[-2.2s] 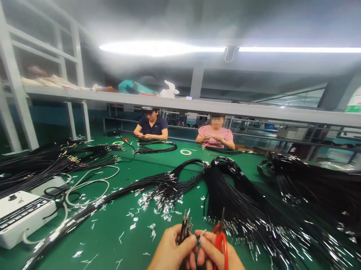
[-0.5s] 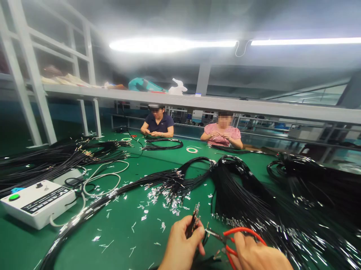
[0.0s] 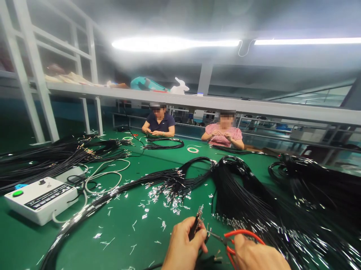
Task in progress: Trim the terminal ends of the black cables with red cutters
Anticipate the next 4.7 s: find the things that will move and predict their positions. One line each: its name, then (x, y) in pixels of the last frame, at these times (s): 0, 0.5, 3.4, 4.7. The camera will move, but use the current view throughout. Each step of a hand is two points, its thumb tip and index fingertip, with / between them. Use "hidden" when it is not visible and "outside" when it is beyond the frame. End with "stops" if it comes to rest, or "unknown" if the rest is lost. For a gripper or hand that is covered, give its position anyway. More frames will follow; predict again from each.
red-handled cutters: hidden (240, 228) (228, 242) (229, 258)
bunch of black cables with metal terminals: (195, 227) (195, 224) (191, 220) (203, 245)
left hand: (205, 229)/(206, 233) (204, 229)/(201, 228) (204, 222)/(204, 236) outside

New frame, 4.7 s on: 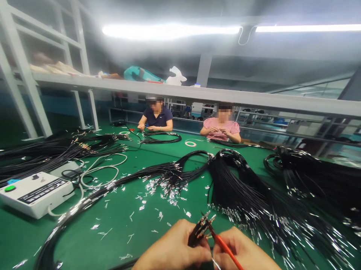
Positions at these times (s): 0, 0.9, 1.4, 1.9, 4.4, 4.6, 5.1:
red-handled cutters: (222, 245) (225, 220) (224, 224) (222, 228) (229, 227) (230, 228) (223, 229)
bunch of black cables with metal terminals: (198, 232) (187, 210) (190, 214) (191, 213) (189, 213) (195, 224) (191, 216)
left hand: (209, 257)/(210, 261) (200, 213)/(198, 217) (205, 217)/(203, 231) (205, 222)/(198, 225) (198, 215)/(195, 223) (199, 237)/(199, 231) (199, 233)/(201, 226)
right hand: (209, 259)/outside (208, 216)/(202, 218) unknown

